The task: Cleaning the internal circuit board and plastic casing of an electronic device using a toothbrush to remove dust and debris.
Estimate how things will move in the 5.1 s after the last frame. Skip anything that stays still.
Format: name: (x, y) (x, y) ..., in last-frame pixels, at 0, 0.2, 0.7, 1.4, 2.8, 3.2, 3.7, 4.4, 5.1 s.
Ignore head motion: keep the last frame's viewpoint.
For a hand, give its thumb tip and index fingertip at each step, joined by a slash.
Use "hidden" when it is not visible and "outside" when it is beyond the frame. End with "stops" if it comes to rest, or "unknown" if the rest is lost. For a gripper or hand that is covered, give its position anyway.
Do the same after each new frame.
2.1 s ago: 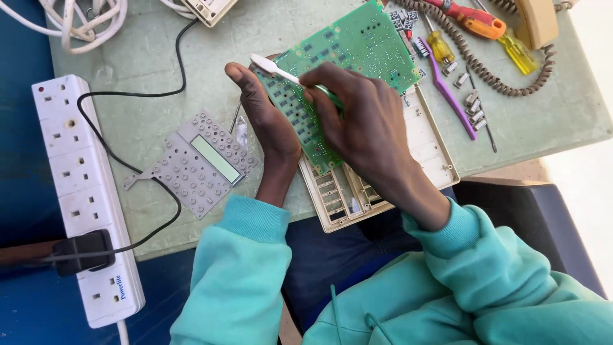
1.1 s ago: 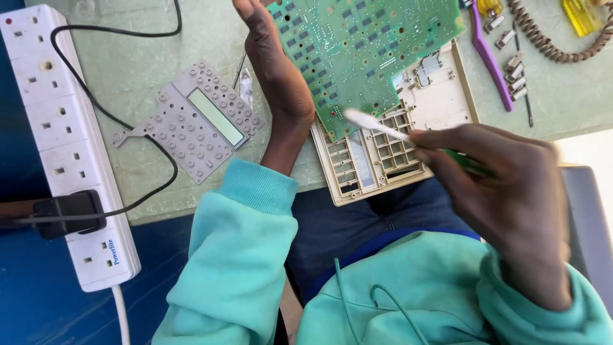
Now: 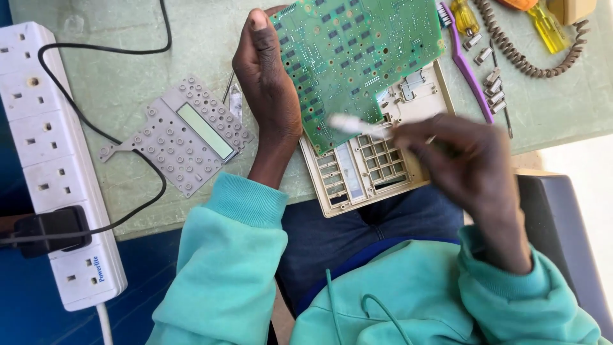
white and green toothbrush: (391, 133) (415, 106) (399, 90) outside (333, 47) (326, 92) (442, 83) (555, 52) (516, 79)
green circuit board: (351, 56) (352, 54) (350, 55) (354, 52) (349, 40) (352, 48) (355, 50) (356, 46) outside
left hand: (259, 21)/(272, 53) (261, 23)/(279, 40) (258, 22)/(282, 21) (256, 22)/(271, 61) (239, 31)/(273, 47) (239, 28)/(268, 47) (264, 25)/(290, 38) (264, 2)/(264, 54) outside
right hand: (403, 132)/(398, 129) (424, 119)/(420, 106) (409, 82)/(406, 75) (455, 17)/(447, 4) (346, 56)/(336, 50) (347, 92)/(337, 87) (465, 97)/(454, 91) (567, 59)/(563, 53) (523, 88)/(525, 77)

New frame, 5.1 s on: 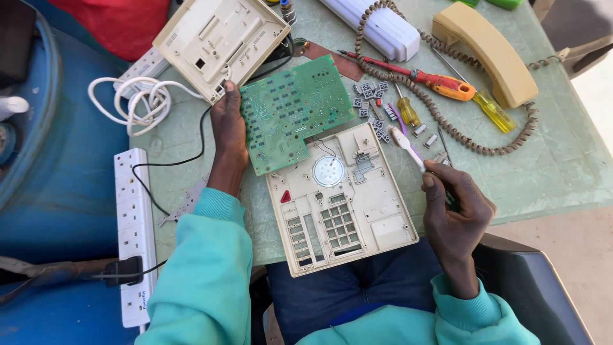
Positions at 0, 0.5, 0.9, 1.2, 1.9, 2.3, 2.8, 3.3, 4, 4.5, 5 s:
white and green toothbrush: (421, 166) (416, 168) (418, 169) (416, 172) (410, 177) (405, 100) (384, 90) (360, 107) (354, 122) (361, 108) (354, 115)
green circuit board: (292, 109) (302, 105) (305, 106) (306, 110) stops
left hand: (226, 90)/(242, 104) (256, 59)/(268, 81) (250, 70)/(257, 90) (252, 96)/(259, 106) (236, 214)/(235, 190) (368, 217)/(358, 191) (411, 265)/(394, 212) (401, 211)/(396, 206) (399, 225)/(395, 203) (404, 227)/(388, 199) (416, 246)/(393, 206)
right hand: (427, 173)/(429, 164) (424, 172)/(425, 164) (424, 173)/(423, 164) (425, 174)/(423, 167) (418, 177)/(417, 167) (416, 116)/(406, 94) (407, 85)/(383, 84) (365, 106)/(356, 111) (355, 118)/(354, 128) (376, 106)/(356, 108) (364, 111)/(351, 107)

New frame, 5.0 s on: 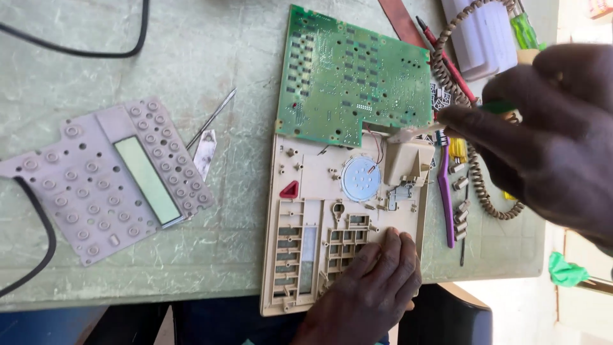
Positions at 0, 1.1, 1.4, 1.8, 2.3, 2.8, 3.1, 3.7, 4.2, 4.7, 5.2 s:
white and green toothbrush: (441, 126) (429, 131) (419, 134) (428, 123) (548, 154) (465, 227) (452, 219) (421, 212) (416, 190) (405, 242) (460, 253)
left hand: (419, 299)/(416, 250) (412, 299)/(414, 249) (411, 301)/(414, 248) (412, 298)/(414, 245) (412, 294)/(413, 245) (421, 310)/(426, 260) (332, 237)/(312, 179) (332, 234)/(307, 169) (334, 233)/(307, 168) (326, 225)/(307, 170) (324, 225)/(308, 169)
right hand: (459, 129)/(445, 115) (464, 147)/(441, 115) (460, 173)/(441, 136) (480, 133)/(462, 127) (603, 151)/(565, 142) (482, 239)/(474, 219) (468, 226)/(464, 217) (434, 217)/(430, 209) (426, 202)/(424, 193) (414, 251)/(407, 242) (479, 260)/(473, 245)

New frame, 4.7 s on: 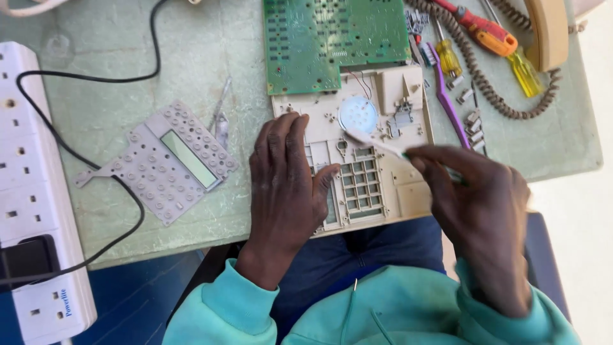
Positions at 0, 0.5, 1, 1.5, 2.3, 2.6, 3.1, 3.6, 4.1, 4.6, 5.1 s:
white and green toothbrush: (402, 154) (462, 153) (440, 142) (430, 135) (437, 108) (473, 149) (445, 156) (449, 161) (440, 161) (445, 170) (435, 167)
right hand: (411, 159)/(405, 154) (482, 153)/(471, 141) (449, 147)/(444, 138) (447, 135)/(442, 126) (456, 106)/(447, 104) (491, 153)/(483, 141) (465, 154)/(456, 143) (473, 152)/(459, 143) (455, 158)/(446, 149) (468, 158)/(449, 155) (457, 167)/(444, 160)

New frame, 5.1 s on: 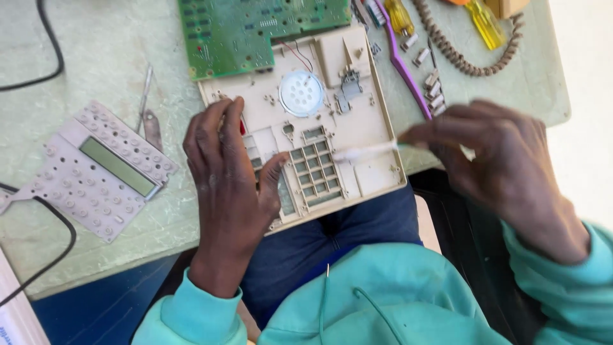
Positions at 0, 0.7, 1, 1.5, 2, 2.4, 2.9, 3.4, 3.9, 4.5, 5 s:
white and green toothbrush: (397, 145) (410, 177) (435, 135) (395, 126) (385, 139) (372, 138) (418, 86) (416, 69) (425, 62) (411, 86) (422, 86)
right hand: (420, 143)/(405, 137) (440, 186)/(426, 174) (456, 159)/(440, 122) (404, 169)/(397, 134) (392, 160)/(382, 140) (378, 167)/(370, 143) (442, 88)/(435, 73) (426, 66)/(425, 61) (432, 61)/(437, 47) (436, 75)/(431, 63) (434, 73)/(436, 65)

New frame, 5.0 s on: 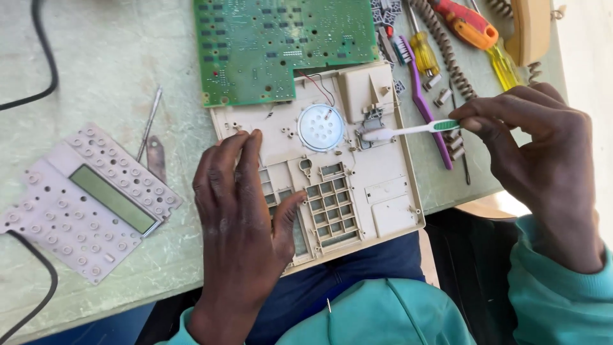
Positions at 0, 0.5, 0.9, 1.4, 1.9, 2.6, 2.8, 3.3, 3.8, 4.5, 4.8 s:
white and green toothbrush: (439, 126) (430, 110) (426, 121) (424, 124) (436, 122) (476, 123) (429, 133) (401, 131) (413, 132) (406, 137) (467, 152)
right hand: (454, 115)/(455, 106) (448, 112)/(452, 89) (446, 118)/(440, 102) (451, 117)/(444, 104) (455, 115)/(455, 108) (491, 127)/(485, 115) (454, 133)/(447, 126) (427, 138)/(419, 132) (434, 141)/(428, 137) (425, 141)/(419, 141) (482, 161)/(479, 155)

